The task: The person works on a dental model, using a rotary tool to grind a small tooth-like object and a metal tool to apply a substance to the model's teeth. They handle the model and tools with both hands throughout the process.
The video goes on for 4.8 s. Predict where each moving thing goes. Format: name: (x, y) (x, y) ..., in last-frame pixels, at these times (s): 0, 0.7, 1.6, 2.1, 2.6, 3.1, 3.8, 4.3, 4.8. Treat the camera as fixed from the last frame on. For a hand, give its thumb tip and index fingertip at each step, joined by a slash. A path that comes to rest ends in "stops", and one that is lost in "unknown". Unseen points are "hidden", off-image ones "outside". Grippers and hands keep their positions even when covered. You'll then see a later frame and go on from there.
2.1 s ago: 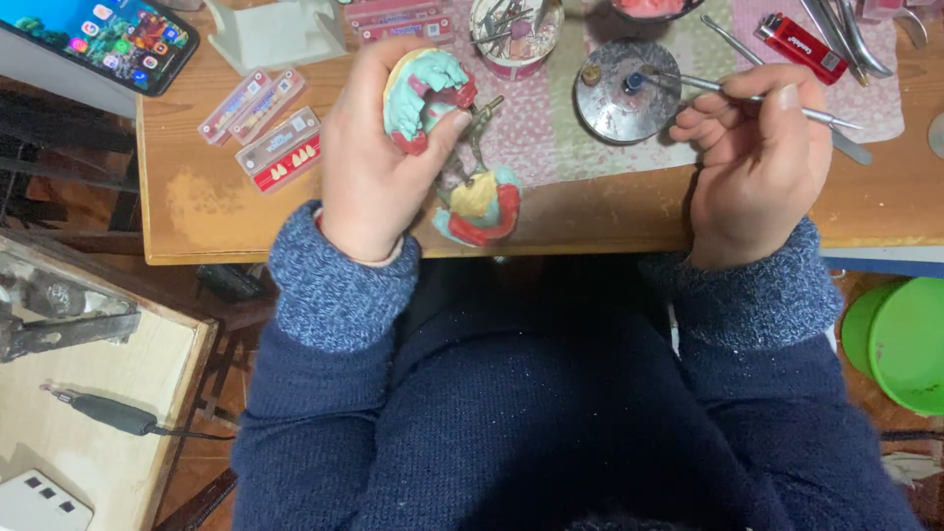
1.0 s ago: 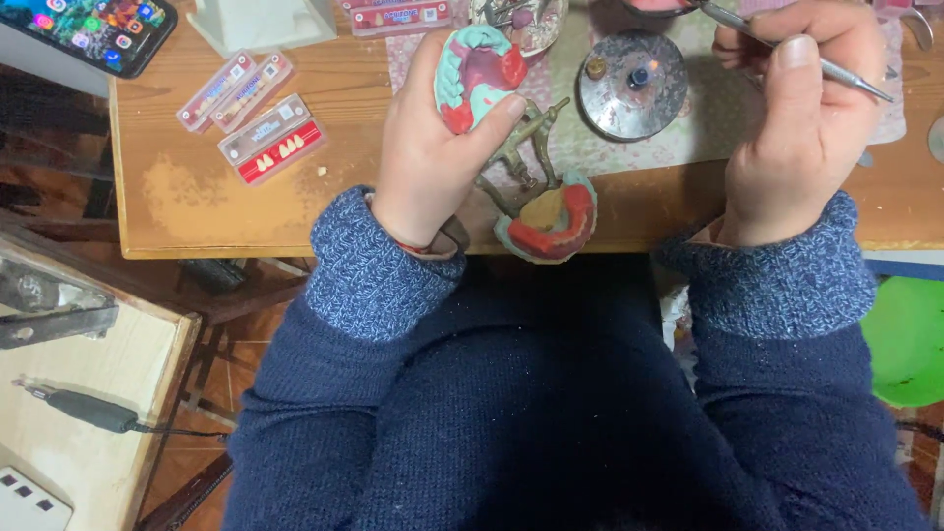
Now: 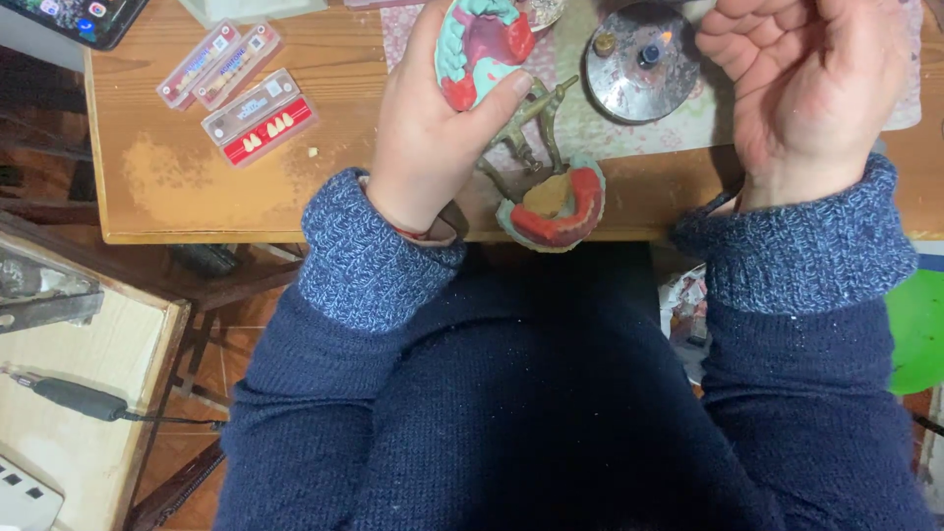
dental model on hinged metal articulator: (522, 125) (520, 126) (520, 126) (535, 167) (536, 169) (533, 177) stops
metal wax spatula: hidden hidden (776, 41) (776, 36) (720, 66) (649, 136) (618, 192) stops
left hand: (525, 81)/(485, 10) (521, 81)/(481, 10) (522, 87)/(477, 19) (539, 123)/(502, 51) (545, 134)/(509, 61) (544, 135)/(506, 71) (541, 135)/(509, 70) stops
right hand: outside/(768, 19) outside/(798, 6) (821, 33)/(772, 54) (817, 27)/(770, 48) (796, 50)/(734, 72) (682, 113)/(641, 119) (616, 205)/(602, 177) stops

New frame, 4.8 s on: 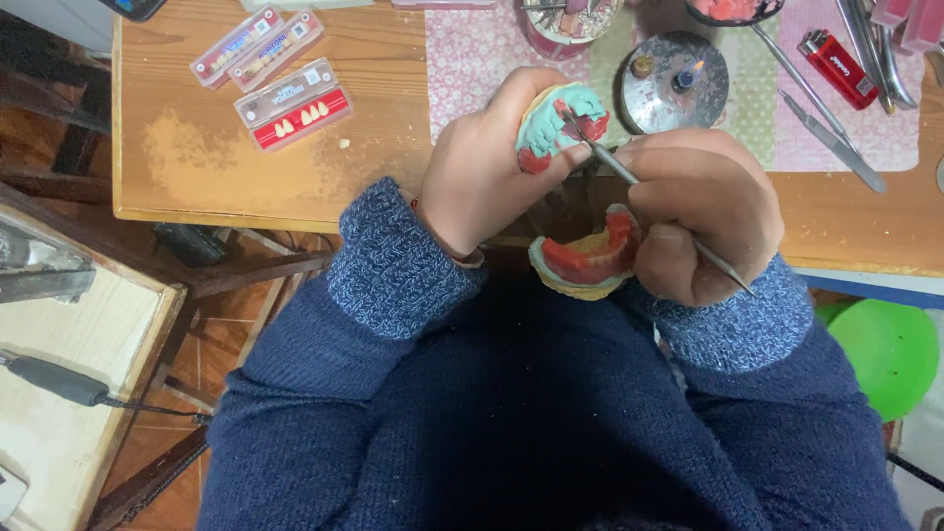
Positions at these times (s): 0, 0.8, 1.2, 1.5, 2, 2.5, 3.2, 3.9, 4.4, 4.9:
dental model on hinged metal articulator: (574, 186) (546, 157) (531, 153) (527, 154) stops
metal wax spatula: (659, 204) (753, 169) (781, 159) (760, 144) stops
left hand: (587, 148)/(565, 83) (565, 127)/(551, 48) (550, 136)/(546, 53) (546, 138)/(546, 59) (542, 133)/(541, 58) (548, 134)/(544, 59) (548, 135)/(544, 60) (548, 129)/(542, 56) (545, 133)/(541, 63) (525, 138)/(521, 66)
right hand: (653, 217)/(641, 194) (828, 150)/(836, 151) (766, 161)/(769, 153) (751, 158)/(762, 150) (664, 157)/(684, 111) (675, 161)/(709, 129) (680, 154)/(718, 105) (681, 156)/(713, 151) (823, 54)/(817, 51) (856, 38)/(829, 41)

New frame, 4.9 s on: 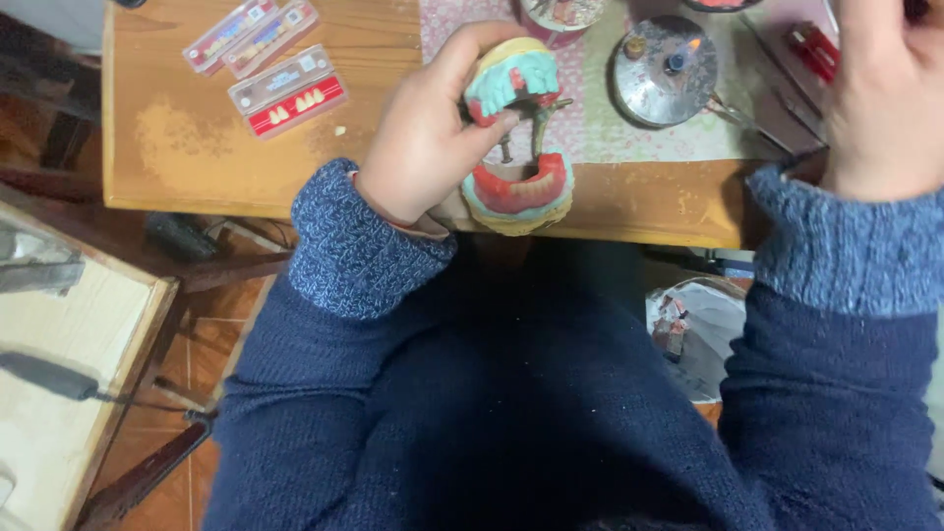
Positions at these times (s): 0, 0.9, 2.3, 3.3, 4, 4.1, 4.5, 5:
dental model on hinged metal articulator: (515, 133) (528, 134) (528, 134) (528, 134) (528, 134) (528, 134) (531, 141) (476, 89)
small artificial tooth: (339, 131) hidden hidden (586, 138) hidden hidden hidden (558, 134)
left hand: (519, 116)/(513, 40) (361, 142)/(357, 120) (421, 92)/(428, 78) (576, 149)/(567, 147) (439, 38)/(432, 19) (431, 39)/(425, 20) (529, 160)/(521, 15) (475, 44)/outside
right hand: (850, 10)/(823, 15) (720, 163)/(740, 139) (591, 187)/(605, 168) (597, 147)/(610, 134) (635, 125)/(649, 131) (626, 130)/(656, 139) (620, 135)/(640, 149) (621, 131)/(632, 116)

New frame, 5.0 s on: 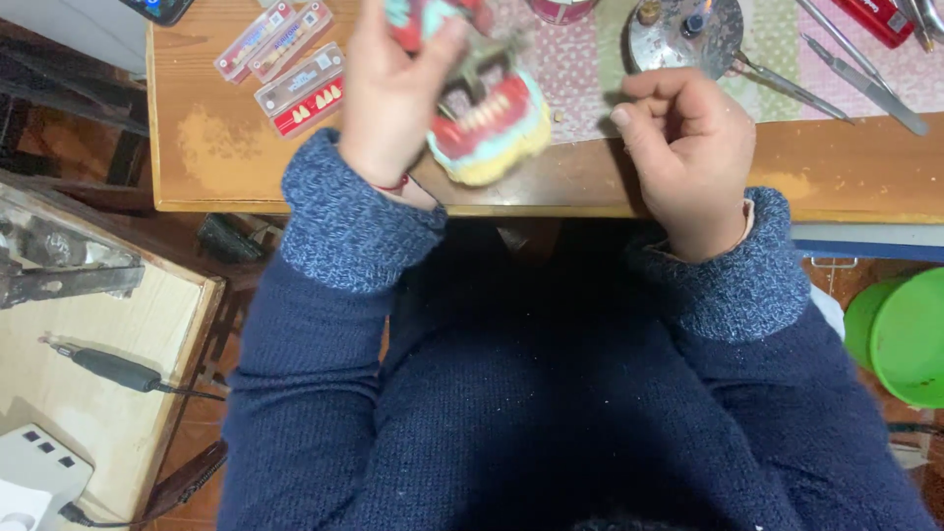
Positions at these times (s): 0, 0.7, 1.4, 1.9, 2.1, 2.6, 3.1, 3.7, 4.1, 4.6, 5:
dental model on hinged metal articulator: (472, 77) (487, 90) (540, 111) (540, 123) (543, 132) (545, 160) (544, 159) (542, 161) (546, 157) (526, 135) (525, 139)
small artificial tooth: (558, 117) hidden hidden hidden (665, 113) (580, 139) (569, 156) (570, 159) (556, 128) (540, 92) (532, 97)
left hand: (466, 30)/outside (486, 48)/outside (548, 81)/(531, 8) (562, 114)/(549, 23) (567, 121)/(556, 27) (574, 146)/(572, 57) (575, 151)/(579, 58) (587, 154)/(588, 57) (573, 145)/(578, 62) (558, 120)/(550, 29) (544, 143)/(510, 68)
right hand: (623, 109)/(634, 92) (564, 120)/(558, 115) (639, 127)/(647, 122) (650, 125)/(658, 125) (656, 121)/(656, 95) (587, 148)/(585, 146) (572, 162)/(572, 168) (572, 179)/(558, 175) (571, 171)/(561, 162) (564, 124)/(594, 43) (562, 114)/(579, 60)

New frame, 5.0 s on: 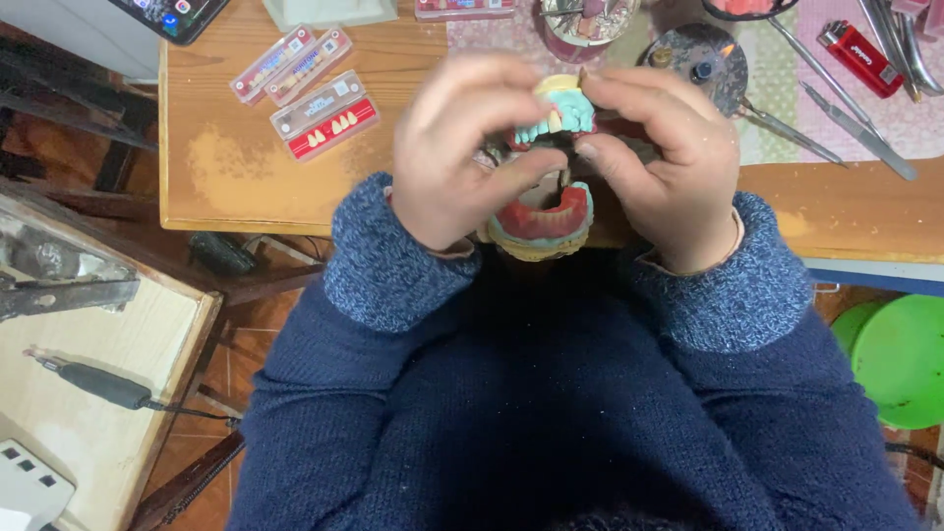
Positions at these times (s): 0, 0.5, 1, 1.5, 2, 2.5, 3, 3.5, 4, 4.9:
left hand: (563, 165)/(537, 95) (552, 136)/(549, 114) (552, 137)/(553, 113) (562, 151)/(541, 113) (553, 139)/(551, 125) (548, 135)/(548, 124) (563, 153)/(535, 104) (555, 146)/(554, 103) (556, 155)/(531, 87) (540, 150)/(539, 115)
right hand: (578, 139)/(599, 90) (577, 135)/(598, 94) (580, 135)/(598, 93) (582, 139)/(599, 98) (581, 139)/(599, 98) (582, 138)/(598, 98) (582, 140)/(598, 103) (579, 138)/(598, 102) (586, 138)/(604, 87) (589, 138)/(585, 111)

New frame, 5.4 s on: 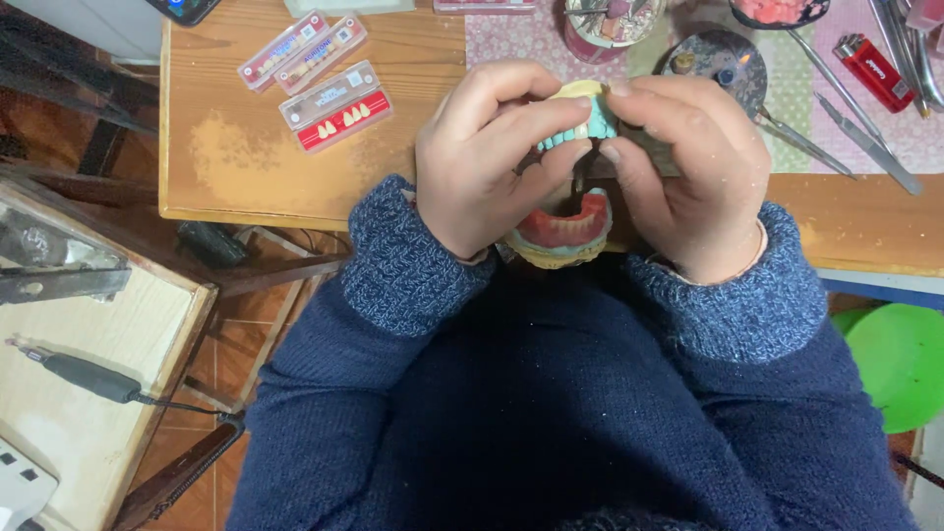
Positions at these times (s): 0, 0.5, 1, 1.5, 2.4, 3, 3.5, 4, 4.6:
small artificial tooth: (581, 131) hidden hidden hidden (606, 138) (619, 133) (583, 111) (577, 104) (567, 113)
translucent plastic bottle with nozzle: hidden hidden hidden outside (777, 186) (695, 193) (925, 162) hidden hidden
left hand: (576, 144)/(574, 105) (578, 142)/(581, 109) (576, 142)/(575, 119) (578, 157)/(579, 88) (599, 152)/(613, 64) (582, 140)/(612, 59) (590, 130)/(596, 62) (583, 142)/(588, 45) (568, 137)/(573, 68)
right hand: (612, 140)/(626, 103) (606, 133)/(626, 107) (600, 133)/(616, 118) (728, 156)/(768, 141) (726, 223)/(804, 152) (627, 219)/(709, 137) (837, 195)/(930, 143) unknown

